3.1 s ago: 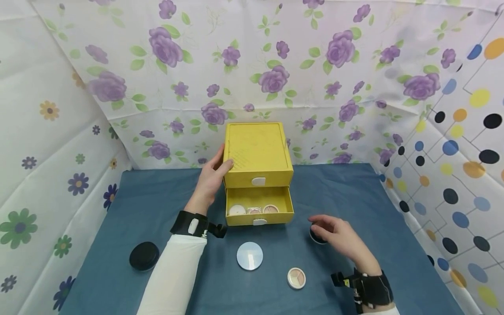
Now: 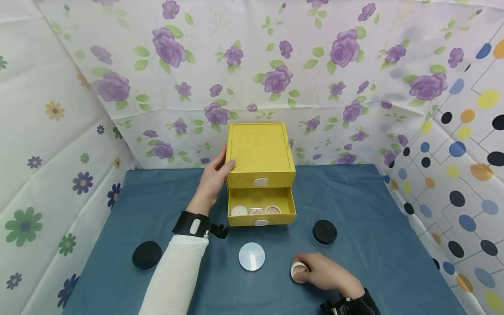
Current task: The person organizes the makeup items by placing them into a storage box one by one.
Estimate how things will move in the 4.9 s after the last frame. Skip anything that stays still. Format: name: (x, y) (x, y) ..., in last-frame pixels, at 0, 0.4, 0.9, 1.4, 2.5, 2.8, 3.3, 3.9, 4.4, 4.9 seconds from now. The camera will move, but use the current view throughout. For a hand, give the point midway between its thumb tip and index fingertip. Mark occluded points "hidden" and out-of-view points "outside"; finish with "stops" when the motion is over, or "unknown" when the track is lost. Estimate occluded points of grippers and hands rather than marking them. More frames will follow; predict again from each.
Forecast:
small round beige concealer palette: (299, 272) (297, 263) (294, 253) (287, 222) (266, 200) (261, 201) (258, 200) stops
right hand: (288, 269) (286, 258) (284, 243) (281, 214) (261, 195) (255, 196) (253, 196) (256, 198) (257, 199) (254, 194)

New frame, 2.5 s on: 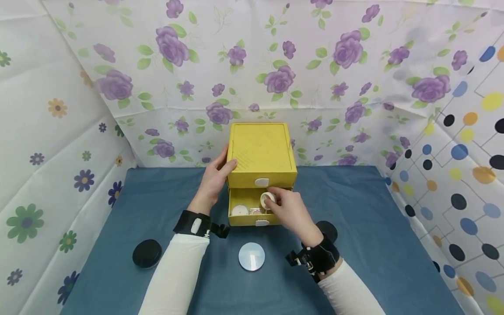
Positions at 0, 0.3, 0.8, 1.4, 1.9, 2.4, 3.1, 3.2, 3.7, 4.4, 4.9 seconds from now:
small round beige concealer palette: (268, 200) (262, 201) (259, 200) (259, 200) (258, 201) (258, 201) (261, 197) (261, 197) (261, 197) (261, 197) hidden
yellow middle drawer: (261, 211) (261, 211) (261, 211) (261, 211) (261, 211) (261, 211) (261, 211) (261, 211) (262, 211) (261, 200) (261, 195)
right hand: (262, 195) (256, 196) (254, 196) (257, 198) (258, 199) (255, 194) (279, 219) (272, 224) (257, 224) (256, 208) (254, 196)

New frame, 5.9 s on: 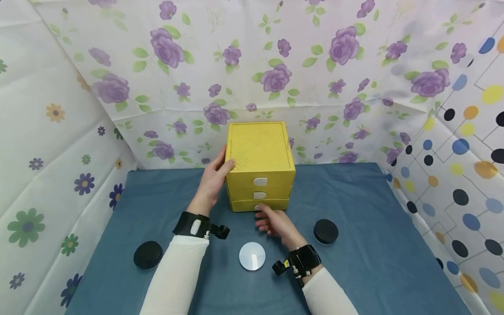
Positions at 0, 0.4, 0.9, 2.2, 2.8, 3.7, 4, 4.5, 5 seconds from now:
yellow bottom drawer: (259, 206) (260, 207) (261, 217) stops
round black-lidded powder jar: (325, 231) (325, 231) (325, 231) (325, 231) (325, 231) (324, 232) (323, 235) (327, 233) (314, 221)
right hand: (255, 209) (255, 208) (259, 226) (277, 231) (319, 216) (317, 221) (318, 225) (321, 223) (313, 210)

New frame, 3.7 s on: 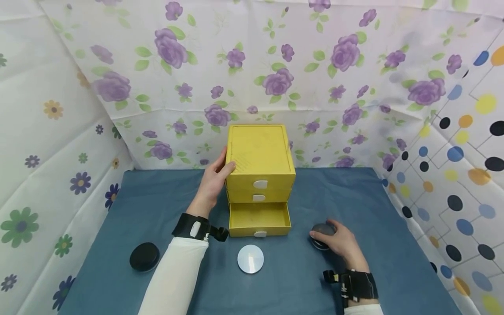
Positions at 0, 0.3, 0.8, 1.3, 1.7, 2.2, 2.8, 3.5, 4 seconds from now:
round black-lidded powder jar: (322, 235) (322, 238) (325, 235) (313, 224) (288, 215) (266, 214) (257, 219) (248, 219) (242, 220)
right hand: (315, 223) (316, 228) (319, 226) (311, 213) (288, 205) (265, 202) (254, 210) (247, 212) (245, 212)

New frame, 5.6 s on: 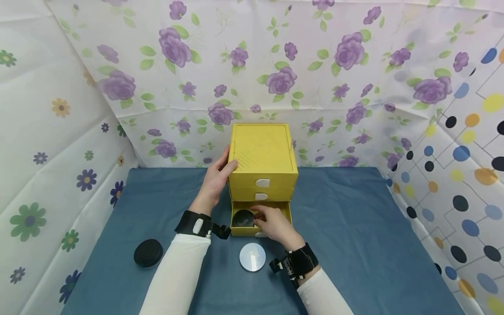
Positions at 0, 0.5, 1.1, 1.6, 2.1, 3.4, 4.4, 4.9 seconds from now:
round glossy white compact: (252, 257) (252, 257) (252, 257) (252, 257) (252, 257) (255, 249) (270, 215) (269, 216)
right hand: (249, 213) (251, 212) (261, 233) (249, 250) (246, 251) (254, 235) (271, 205) (267, 207)

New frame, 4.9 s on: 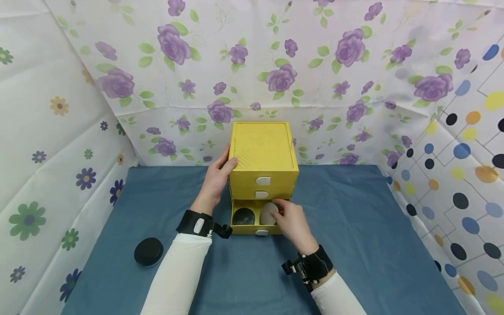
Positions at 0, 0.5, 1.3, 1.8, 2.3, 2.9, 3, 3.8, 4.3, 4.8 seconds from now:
round black-lidded powder jar: (149, 252) (149, 252) (149, 252) (149, 252) (149, 252) (149, 252) (149, 252) (152, 251) (153, 253) (170, 250)
left hand: (230, 151) (231, 151) (230, 150) (230, 150) (230, 151) (231, 152) (228, 156) (158, 234) (157, 242) (177, 235)

